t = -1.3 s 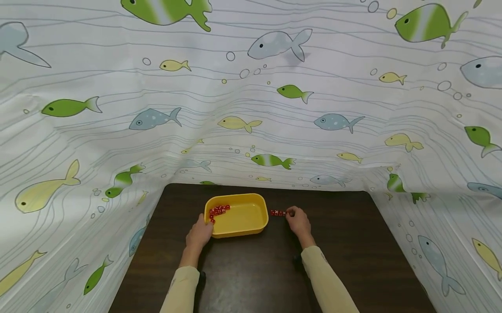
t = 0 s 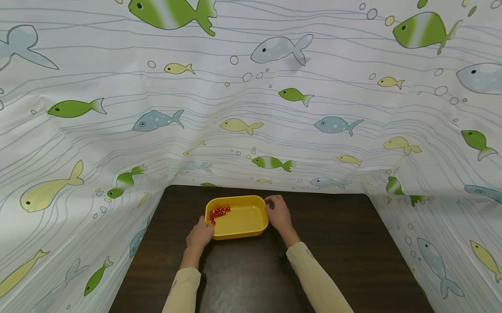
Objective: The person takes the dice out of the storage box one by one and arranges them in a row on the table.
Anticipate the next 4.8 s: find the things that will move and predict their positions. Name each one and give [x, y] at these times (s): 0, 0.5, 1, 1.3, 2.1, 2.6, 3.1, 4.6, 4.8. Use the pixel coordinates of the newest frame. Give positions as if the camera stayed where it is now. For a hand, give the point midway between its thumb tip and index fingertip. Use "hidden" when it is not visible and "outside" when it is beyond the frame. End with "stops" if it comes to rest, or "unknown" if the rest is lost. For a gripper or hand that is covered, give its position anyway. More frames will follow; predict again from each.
red die with white dots: [213, 223] [213, 223] [213, 223] [215, 224] [218, 222] [219, 220] [217, 222] [248, 208] [252, 206]
right hand: [262, 204] [224, 220] [212, 228] [206, 230] [210, 230] [213, 230] [212, 225] [244, 209] [249, 208]

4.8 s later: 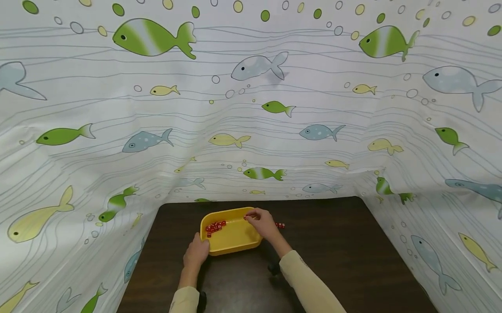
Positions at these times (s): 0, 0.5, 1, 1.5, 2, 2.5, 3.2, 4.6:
red die with white dots: [246, 217] [264, 210] [277, 210] [287, 219] [286, 222] stops
right hand: [242, 219] [261, 213] [275, 213] [286, 221] [283, 224] [283, 226] [283, 222] [224, 224]

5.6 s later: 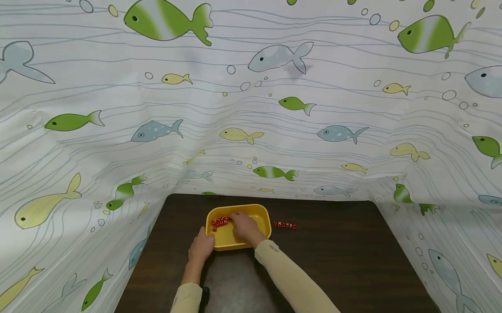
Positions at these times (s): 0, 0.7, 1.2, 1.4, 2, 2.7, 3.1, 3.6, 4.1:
red die with white dots: [230, 219] [235, 223] [238, 220] [240, 219] [247, 218] [266, 212] [275, 211] [289, 212] [298, 219]
right hand: [226, 224] [229, 229] [230, 226] [232, 224] [240, 220] [262, 213] [272, 212] [286, 214] [296, 221]

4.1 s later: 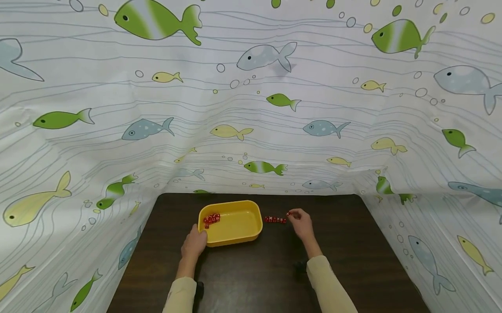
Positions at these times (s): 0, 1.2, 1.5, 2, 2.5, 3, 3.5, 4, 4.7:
right hand: [286, 216] [286, 221] [285, 221] [287, 221] [285, 216] [282, 209] [257, 208] [241, 215] [220, 219]

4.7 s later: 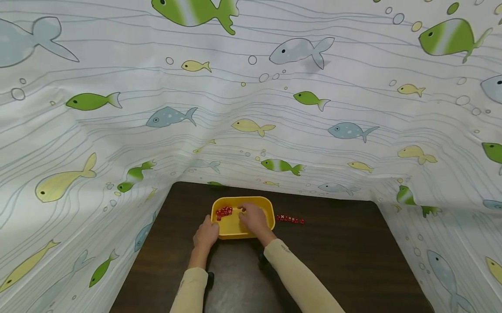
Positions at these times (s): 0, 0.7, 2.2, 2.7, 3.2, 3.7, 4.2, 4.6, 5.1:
red die with white dots: [231, 209] [231, 209] [238, 215] [245, 211] [258, 206] [271, 206] [284, 206] [302, 208] [308, 218]
right hand: [234, 213] [227, 213] [232, 221] [237, 216] [250, 209] [264, 206] [280, 207] [298, 209] [306, 220]

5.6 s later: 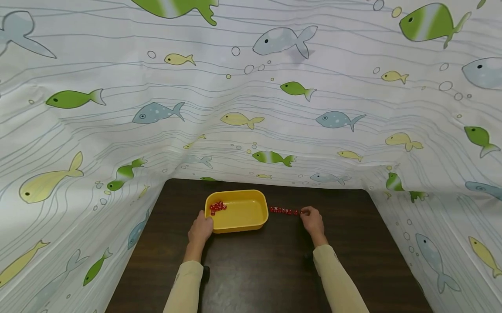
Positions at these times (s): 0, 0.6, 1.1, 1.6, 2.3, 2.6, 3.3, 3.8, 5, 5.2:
right hand: [299, 214] [296, 214] [296, 213] [296, 206] [263, 196] [245, 200] [224, 206] [219, 210] [220, 216] [220, 216]

